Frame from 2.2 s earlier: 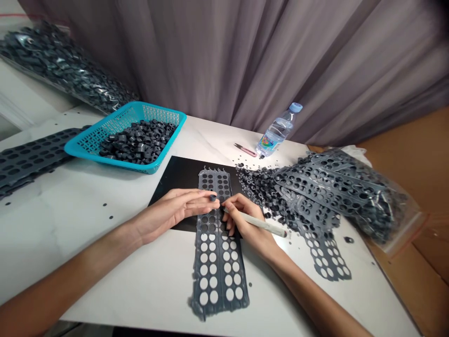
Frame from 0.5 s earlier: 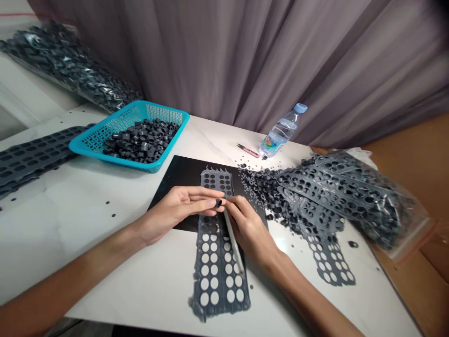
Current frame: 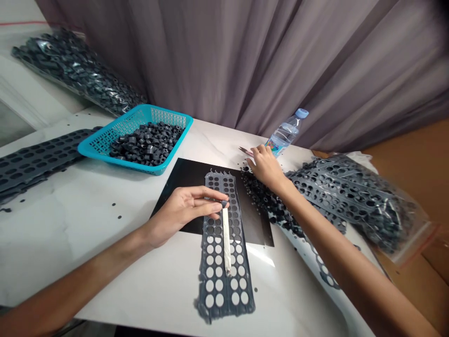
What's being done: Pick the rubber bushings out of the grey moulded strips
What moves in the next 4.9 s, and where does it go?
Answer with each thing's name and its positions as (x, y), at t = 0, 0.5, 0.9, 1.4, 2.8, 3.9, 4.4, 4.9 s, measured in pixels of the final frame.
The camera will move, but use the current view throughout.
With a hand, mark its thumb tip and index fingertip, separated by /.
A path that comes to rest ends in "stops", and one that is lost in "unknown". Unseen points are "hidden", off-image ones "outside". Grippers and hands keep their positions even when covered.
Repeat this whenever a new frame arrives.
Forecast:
pink thread snips: (247, 152) (252, 149) (250, 184) (246, 201) (241, 208) stops
left hand: (223, 205)/(227, 198) (220, 198)/(222, 193) (221, 198)/(221, 191) (218, 198)/(221, 193) (218, 206)/(229, 198) (219, 209)/(222, 194) (220, 213)/(225, 200) (219, 215)/(225, 204)
right hand: (251, 159)/(252, 154) (259, 151)/(259, 152) (258, 185)/(255, 193) (247, 211)/(238, 204) (246, 220)/(239, 201) stops

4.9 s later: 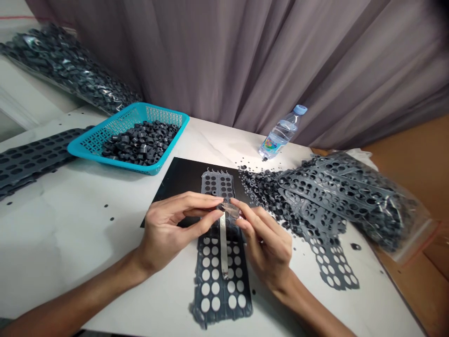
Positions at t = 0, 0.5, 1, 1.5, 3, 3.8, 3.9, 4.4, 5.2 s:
pink thread snips: (231, 210) (230, 210) (229, 210) (229, 211) (229, 210) (229, 210) (230, 210) (248, 195) (245, 188)
right hand: (241, 220)/(235, 200) (241, 221)/(233, 200) (240, 220)/(232, 201) (239, 221)/(232, 204) (240, 221)/(233, 201) (241, 222)/(232, 203) (241, 222)/(232, 204) (255, 206)/(247, 189) (253, 196)/(245, 184)

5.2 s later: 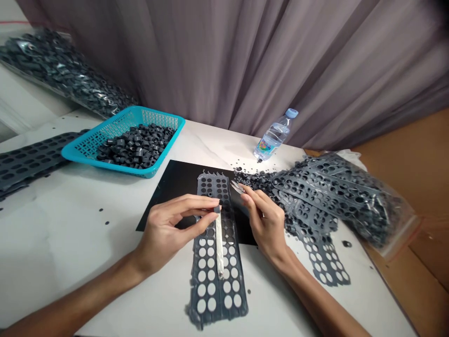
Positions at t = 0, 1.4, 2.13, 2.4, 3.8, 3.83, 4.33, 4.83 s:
white craft knife: (220, 243) (220, 243) (220, 243) (231, 239) (248, 229) (248, 229) (247, 229) (245, 237)
pink thread snips: (239, 189) (233, 150) (237, 154) stops
left hand: (213, 216)/(217, 204) (209, 209)/(214, 204) (201, 217)/(206, 218) (199, 219)/(204, 219) (205, 215)/(205, 215) (205, 215)/(205, 215) (205, 214)/(206, 215) (200, 188)/(200, 190)
right hand: (247, 197)/(240, 185) (235, 154)/(235, 151) (218, 231)/(213, 201) (233, 224)/(214, 202) (216, 218)/(218, 219) (216, 218)/(218, 219) (215, 217)/(216, 219) (215, 222)/(216, 226)

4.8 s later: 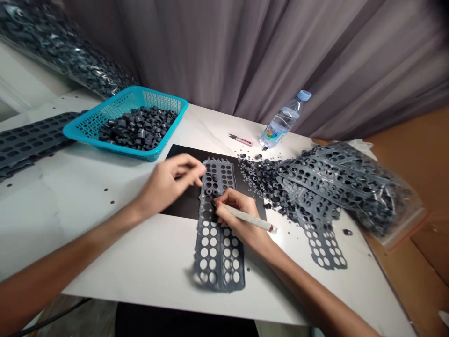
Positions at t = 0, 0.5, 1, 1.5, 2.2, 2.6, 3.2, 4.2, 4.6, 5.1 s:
white craft knife: (248, 218) (260, 207) (257, 207) (256, 208) (256, 207) (254, 208) (262, 205) (256, 206) (253, 211) (248, 208)
small black rubber bushing: hidden hidden hidden (214, 192) (214, 191) (218, 194) (212, 181) (215, 187) hidden hidden
left hand: (203, 170)/(203, 173) (207, 178)/(214, 181) (206, 178)/(210, 183) unknown
right hand: (217, 205)/(218, 209) (230, 186)/(230, 190) (227, 187)/(229, 192) (227, 188)/(227, 193) (226, 197)/(226, 198) (224, 196)/(224, 199) (230, 185)/(231, 190) (228, 188)/(228, 194) (225, 191)/(225, 194) (221, 196)/(219, 199)

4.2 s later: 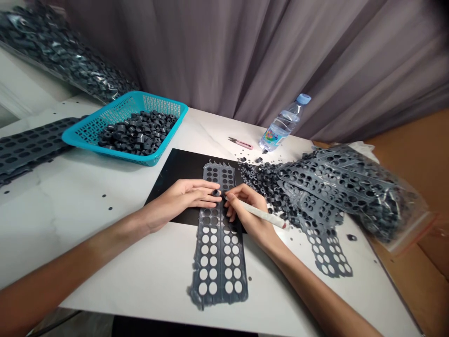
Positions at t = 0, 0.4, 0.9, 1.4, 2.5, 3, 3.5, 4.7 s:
white craft knife: (258, 213) (254, 217) (250, 214) (244, 219) (232, 220) (273, 209) (344, 171) (273, 193)
grey perforated rubber strip: (220, 232) (220, 232) (220, 232) (220, 232) (220, 231) (248, 194) (319, 178) (336, 170)
grey moulded strip full of bushings: (34, 146) (34, 146) (34, 146) (34, 146) (34, 146) (34, 146) (34, 146) outside
small black rubber bushing: (208, 196) (208, 196) (208, 195) hidden (211, 185) (211, 185) (208, 182) hidden
left hand: (214, 188)/(221, 186) (132, 122)/(134, 112) (204, 191)/(209, 189) (210, 199)/(215, 200) (206, 182)/(218, 181) (207, 181)/(218, 181) (206, 176)/(213, 176) (36, 141)/(44, 139)
right hand: (229, 193)/(229, 199) (226, 196)/(225, 200) (222, 202)/(219, 204) (219, 202)/(220, 208) (229, 200)/(227, 193) (272, 179)/(271, 171) (354, 166)/(356, 163) (277, 179)/(277, 174)

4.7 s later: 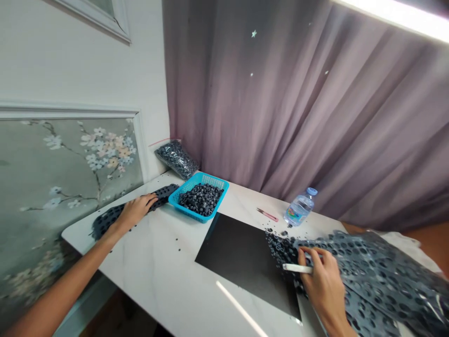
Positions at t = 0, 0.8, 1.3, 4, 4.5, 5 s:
white craft knife: (299, 269) outside outside (295, 311) stops
grey moulded strip full of bushings: (132, 210) (188, 199) (237, 222) (232, 240) (244, 261) (240, 257)
left hand: (158, 199)/(157, 197) (185, 173)/(186, 173) (235, 206)/(231, 199) (234, 220)/(233, 216) (246, 233)/(246, 226) (245, 228)/(247, 215)
right hand: (299, 254)/(301, 250) outside/(276, 327) outside unknown

